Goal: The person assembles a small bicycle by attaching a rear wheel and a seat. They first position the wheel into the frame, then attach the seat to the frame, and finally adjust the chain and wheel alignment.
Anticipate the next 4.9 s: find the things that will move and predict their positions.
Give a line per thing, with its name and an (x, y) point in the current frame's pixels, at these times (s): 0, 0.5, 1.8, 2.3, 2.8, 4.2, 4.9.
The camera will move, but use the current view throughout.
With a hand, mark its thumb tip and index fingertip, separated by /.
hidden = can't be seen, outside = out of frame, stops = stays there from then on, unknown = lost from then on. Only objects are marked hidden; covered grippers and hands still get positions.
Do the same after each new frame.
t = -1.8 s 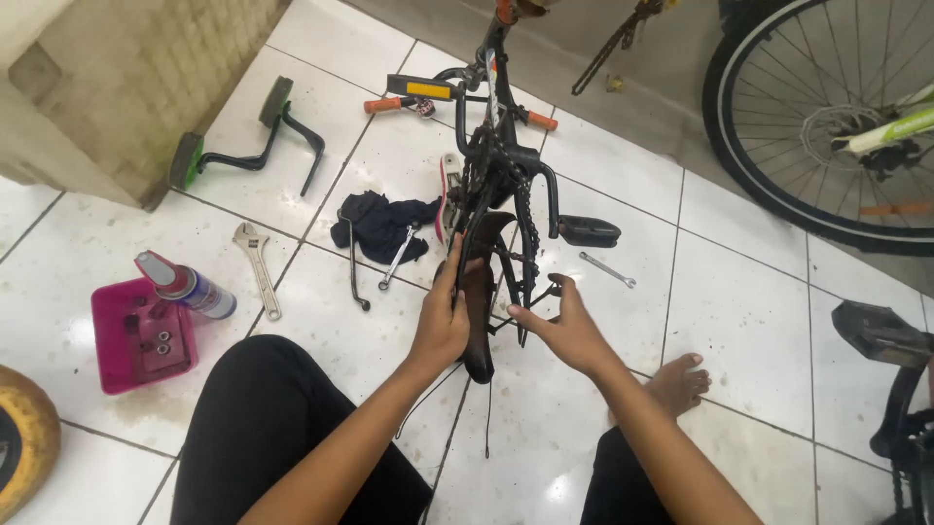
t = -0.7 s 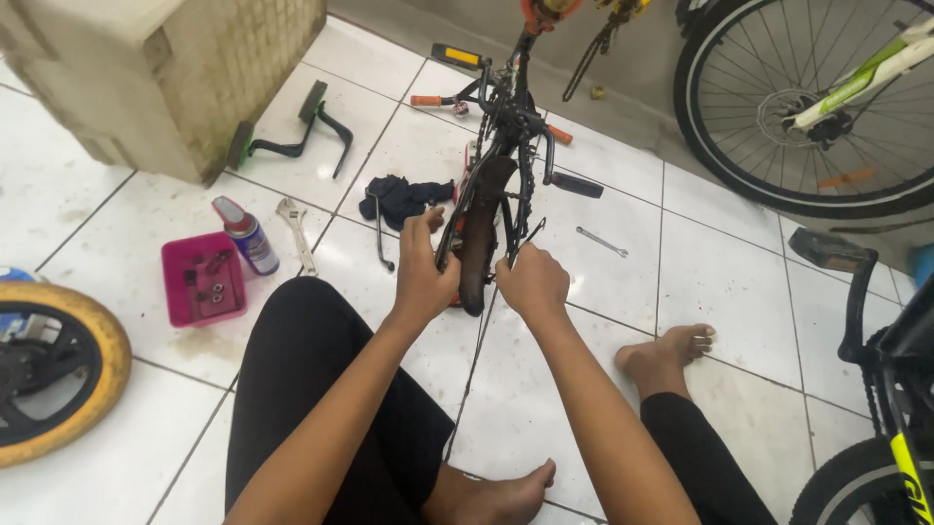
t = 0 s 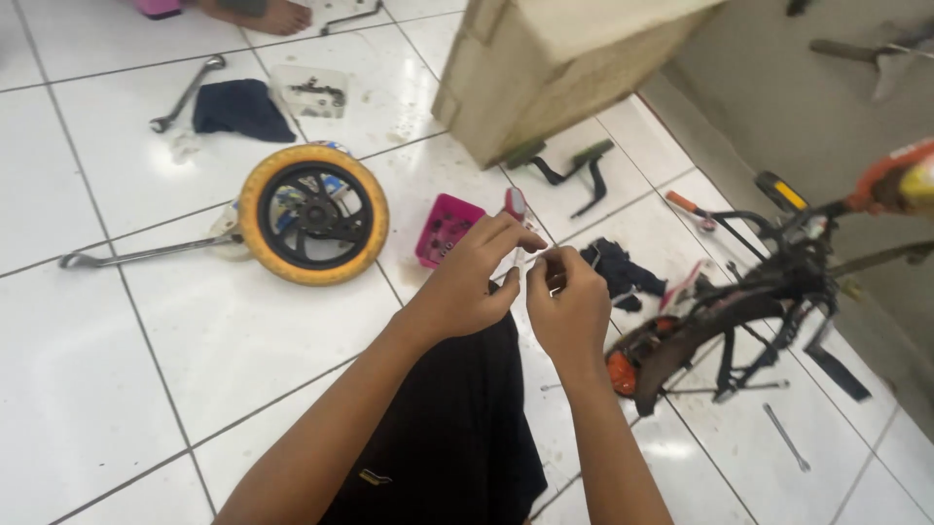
small bicycle wheel with yellow tire: (314, 214) (331, 235) (418, 190) (540, 240) (747, 389) (694, 446) (698, 443)
left hand: (512, 275)/(543, 249) (301, 201)/(305, 167) (348, 122)/(322, 93) (558, 223)/(550, 185) (819, 350)/(812, 303) (747, 412)/(743, 372) (765, 467)/(804, 455)
right hand: (543, 268)/(538, 266) (373, 200)/(375, 190) (477, 163)/(509, 133) (692, 294)/(731, 257) outside (816, 462)/(840, 464) (819, 466)/(831, 468)

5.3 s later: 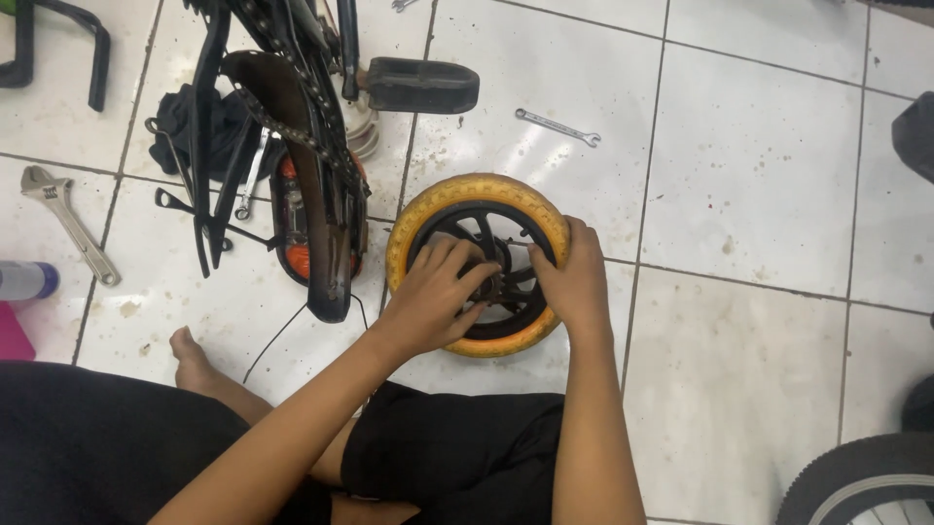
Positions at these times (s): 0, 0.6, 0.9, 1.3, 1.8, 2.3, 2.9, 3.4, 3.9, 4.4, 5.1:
small bicycle wheel with yellow tire: (479, 265) (463, 314) stops
white and blue cartoon chain guard: outside outside outside outside outside outside outside outside outside (169, 170) (112, 126)
left hand: (481, 304)/(492, 270) (373, 359)/(394, 349) outside outside outside outside outside outside outside outside outside
right hand: (532, 248)/(560, 224) (418, 291)/(420, 295) outside outside outside outside outside outside outside (86, 284)/(123, 209) (4, 238)/(79, 189)

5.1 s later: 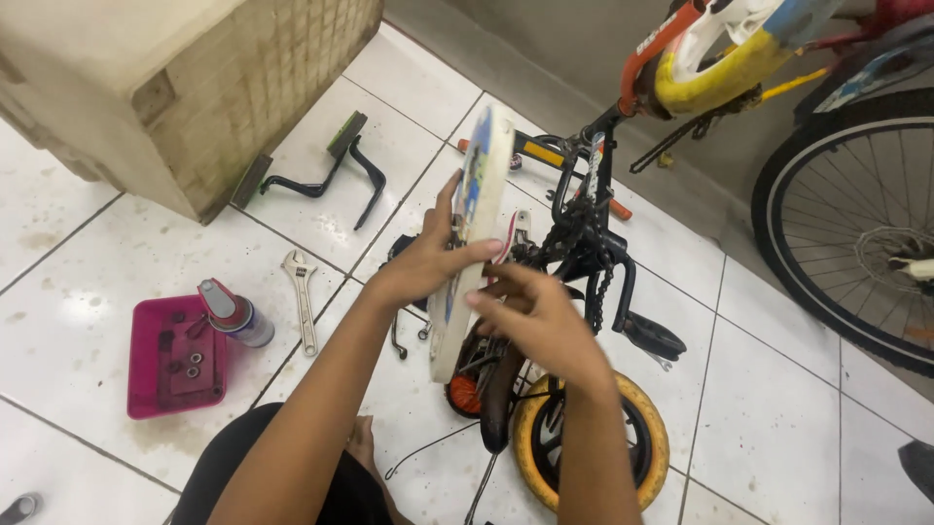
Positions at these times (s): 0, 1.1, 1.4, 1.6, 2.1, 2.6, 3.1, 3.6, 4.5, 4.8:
white and blue cartoon chain guard: (473, 233) (519, 196) (539, 204) (544, 209) (551, 201) (558, 197) (575, 215) (581, 215) (610, 232) (578, 236)
small black bicycle frame with pedals: (581, 248) (577, 269) (581, 270) (580, 271) (583, 264) (565, 267) (560, 261) (559, 262) (582, 269) (580, 269)
left hand: (509, 242)/(463, 167) (539, 164)/(524, 193) (564, 155)/(531, 179) (577, 154)/(536, 174) (564, 132)/(532, 152) (562, 136)/(542, 168) (602, 126)/(567, 170) (605, 121)/(552, 165) (609, 108)/(567, 156) (573, 140)/(549, 144)
right hand: (473, 297)/(478, 273) (564, 179)/(577, 153) (564, 180)/(576, 164) (569, 175)/(577, 164) (568, 165)/(574, 165) (562, 170)/(576, 168) (572, 168)/(579, 156) (559, 189)/(575, 162) (590, 175)/(573, 170) (580, 115)/(613, 125)

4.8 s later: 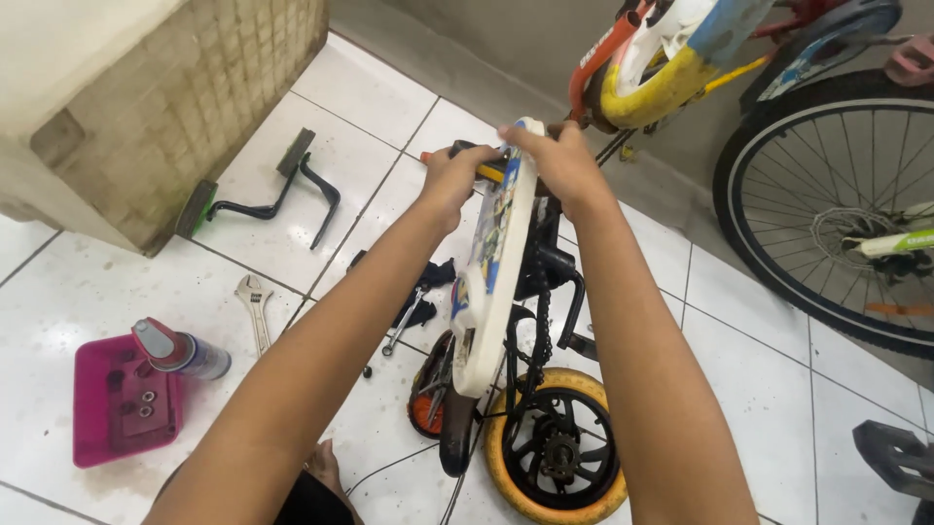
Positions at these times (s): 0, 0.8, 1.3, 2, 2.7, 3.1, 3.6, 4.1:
white and blue cartoon chain guard: (496, 260) (492, 254) (501, 264) (513, 281) (492, 278) (483, 233) (498, 249) (486, 274)
small black bicycle frame with pedals: (540, 273) (532, 270) (545, 271) (559, 276) (545, 278) (515, 292) (534, 287) (539, 287)
left hand: (502, 151)/(483, 155) (488, 144)/(475, 131) (470, 107)/(463, 139) (487, 131)/(477, 136) (487, 134)/(463, 145) (474, 138)/(475, 137) (482, 145)/(474, 147) (486, 186)/(464, 185)
right hand: (501, 127)/(542, 132) (519, 144)/(529, 137) (523, 131)/(547, 126) (534, 134)/(549, 133) (537, 141)/(549, 139) (527, 153)/(537, 149) (561, 176)/(576, 180) (548, 193)/(551, 192)

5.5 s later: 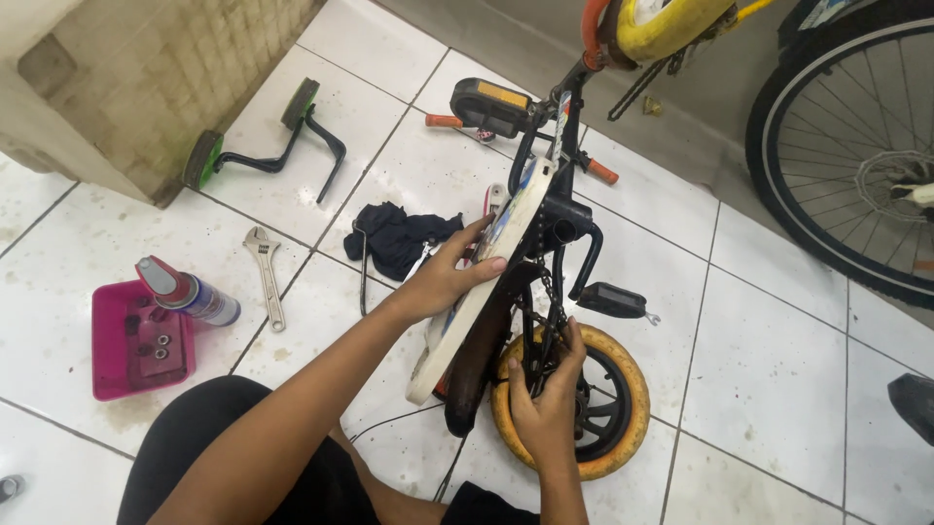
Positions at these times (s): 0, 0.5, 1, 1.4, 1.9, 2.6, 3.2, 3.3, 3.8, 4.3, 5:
small bicycle wheel with yellow tire: (574, 401) (574, 401) (574, 401) (574, 401) (574, 401) (574, 401) (560, 382) (561, 381) (598, 406) (589, 387) (613, 412)
white and blue cartoon chain guard: (482, 280) (477, 271) (470, 250) (490, 255) (501, 243) (494, 225) stops
left hand: (502, 265)/(491, 218) (502, 247)/(494, 204) (487, 230)/(498, 195) (523, 256)/(501, 186) (515, 262)/(485, 180) outside/(666, 466) (572, 418)/(580, 374) (567, 414)/(578, 372) (589, 417)/(592, 369) (590, 461)/(590, 366) (629, 512)/(637, 403)
right hand: (516, 363)/(572, 321) (516, 360)/(568, 321) (518, 358)/(569, 319) (515, 361)/(568, 320) (519, 354)/(574, 316) (556, 317)/(552, 304) (607, 386)/(637, 380) (593, 385)/(611, 382) (627, 396)/(646, 399) (653, 383)/(625, 396) (635, 455)/(608, 441)

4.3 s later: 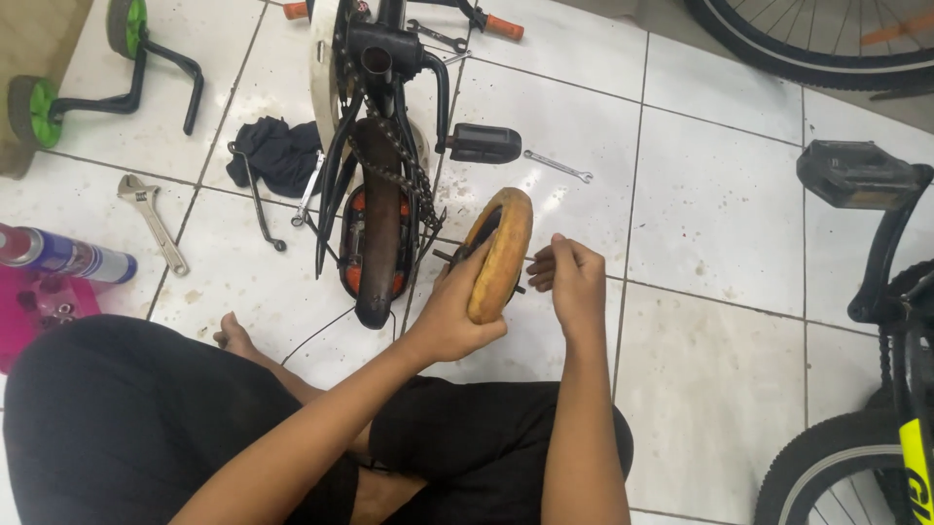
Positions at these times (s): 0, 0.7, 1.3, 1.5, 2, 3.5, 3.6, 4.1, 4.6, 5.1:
small bicycle wheel with yellow tire: (496, 258) (510, 273) (371, 371) (304, 384) (332, 334) (370, 330) (370, 331) (380, 323) (453, 277) (446, 286)
left hand: (502, 326)/(492, 237) (519, 355)/(518, 251) (375, 483)/(392, 319) (287, 501)/(307, 335) (330, 384)/(346, 297) (302, 324)/(310, 308) (299, 328)/(304, 310) (308, 325)/(309, 305) (396, 313)/(388, 315) (379, 302)/(377, 307)
right hand: (556, 238)/(536, 259) (545, 311)/(522, 305) (482, 358)/(458, 354) (424, 357)/(403, 357) (372, 351)/(412, 290) (406, 340)/(428, 320) (414, 336)/(437, 319) (424, 318)/(430, 307) (438, 306)/(446, 299) (462, 319)/(472, 316)

